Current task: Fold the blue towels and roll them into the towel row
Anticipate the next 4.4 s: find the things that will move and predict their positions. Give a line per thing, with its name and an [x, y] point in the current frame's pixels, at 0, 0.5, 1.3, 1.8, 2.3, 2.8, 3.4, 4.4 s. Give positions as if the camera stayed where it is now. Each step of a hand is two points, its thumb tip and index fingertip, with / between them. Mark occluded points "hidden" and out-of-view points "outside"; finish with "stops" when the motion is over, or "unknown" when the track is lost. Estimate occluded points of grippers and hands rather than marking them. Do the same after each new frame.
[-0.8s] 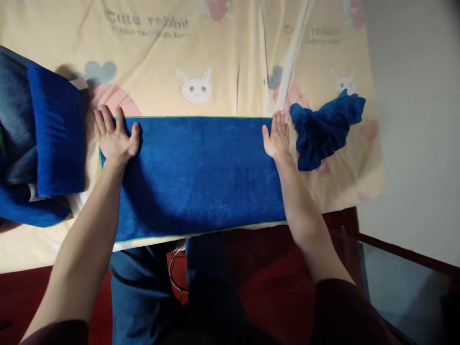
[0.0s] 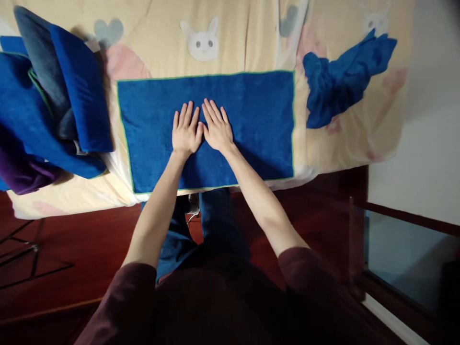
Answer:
left hand: [203, 126]/[199, 108] [157, 125]/[140, 108] [213, 159]/[212, 143] [157, 168]/[143, 152] [149, 171]/[133, 155] [171, 233]/[167, 221] [167, 231]/[167, 220] [188, 110]/[193, 113]
right hand: [203, 123]/[203, 104] [273, 122]/[279, 105] [206, 156]/[208, 136] [275, 154]/[280, 140] [285, 157]/[292, 144] [226, 216]/[225, 210] [214, 193]/[215, 193] [216, 186]/[211, 186]

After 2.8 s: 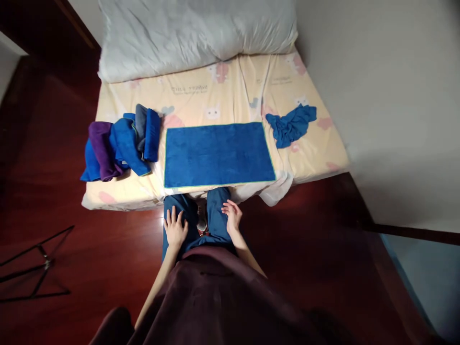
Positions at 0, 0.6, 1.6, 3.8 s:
left hand: [185, 221]/[183, 212] [183, 217]/[183, 212] [204, 136]/[206, 139] unknown
right hand: [227, 203]/[227, 201] [219, 186]/[219, 186] stops

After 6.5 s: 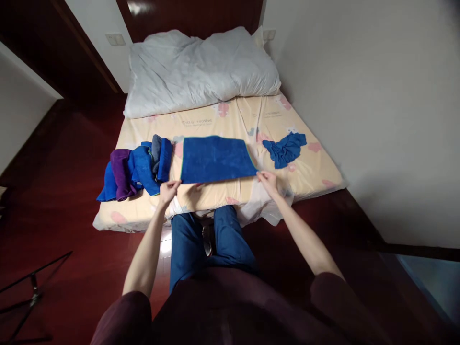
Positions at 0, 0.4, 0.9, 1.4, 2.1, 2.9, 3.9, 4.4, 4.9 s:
blue towel with green trim: [217, 159] [217, 170] [217, 182] [216, 185] [216, 188] [216, 188] [216, 187] [216, 179] [216, 178]

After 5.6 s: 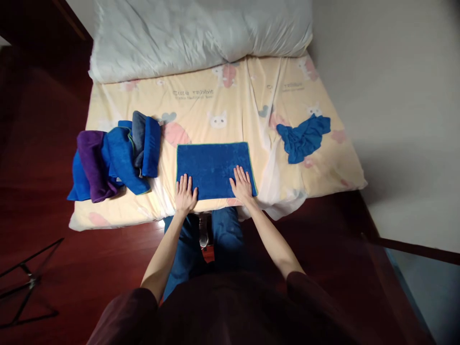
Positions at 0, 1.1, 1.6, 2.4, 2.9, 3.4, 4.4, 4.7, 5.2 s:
blue towel with green trim: [215, 171] [214, 171] [215, 171] [215, 172] [215, 171] [214, 172] [215, 171] [214, 170] [215, 187]
left hand: [197, 188]/[192, 175] [183, 200]/[188, 191] [175, 197]/[181, 192] [173, 190]/[176, 192] [174, 188]/[176, 190] [177, 188]/[177, 190] [197, 197]/[197, 184] [184, 194]/[191, 183] [178, 214]/[186, 205]
right hand: [231, 179]/[234, 168] [251, 195]/[243, 186] [257, 194]/[249, 186] [258, 184]/[255, 184] [257, 180]/[254, 181] [255, 179]/[252, 181] [241, 192]/[235, 181] [247, 187]/[238, 179] [255, 203]/[246, 195]

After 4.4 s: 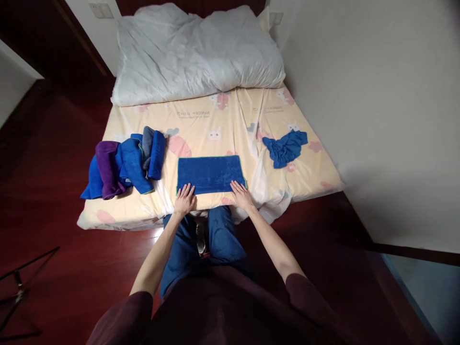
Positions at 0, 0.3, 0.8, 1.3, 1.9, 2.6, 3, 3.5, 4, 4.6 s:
blue towel with green trim: [211, 174] [210, 174] [211, 188] [211, 186] [210, 184] [210, 184] [209, 183] [210, 190] stops
left hand: [195, 197]/[195, 186] [184, 194]/[190, 185] [178, 211]/[185, 204] [179, 201]/[176, 203] [175, 193]/[174, 199] [183, 203]/[186, 192] [180, 198]/[186, 189] [175, 203]/[179, 196] [176, 196]/[175, 196] [188, 204]/[187, 191]
right hand: [233, 192]/[229, 183] [239, 189]/[231, 182] [246, 202]/[238, 195] [244, 193]/[245, 195] [245, 190]/[247, 193] [238, 199]/[233, 190] [243, 195]/[236, 187] [245, 198]/[242, 193] [245, 191]/[246, 195] [236, 199]/[232, 190]

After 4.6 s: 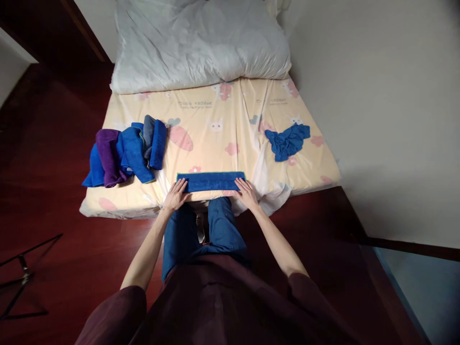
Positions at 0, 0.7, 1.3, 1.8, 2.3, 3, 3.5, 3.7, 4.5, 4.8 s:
blue towel with green trim: [211, 181] [211, 180] [211, 173] [212, 173] [211, 173] [212, 173] [211, 173] [208, 168] [161, 147] [150, 149]
left hand: [189, 194]/[188, 181] [178, 190]/[182, 180] [178, 172]/[177, 173] [178, 173]/[176, 172] [195, 181]/[190, 169] [194, 172]/[197, 169] [194, 182]/[196, 178] unknown
right hand: [236, 191]/[233, 181] [245, 187]/[239, 179] [242, 170]/[245, 175] [242, 172]/[244, 174] [228, 180]/[226, 170] [243, 173]/[244, 178] [237, 157]/[241, 159] [230, 145]/[233, 144] [145, 126]/[146, 116] [129, 131]/[128, 120]

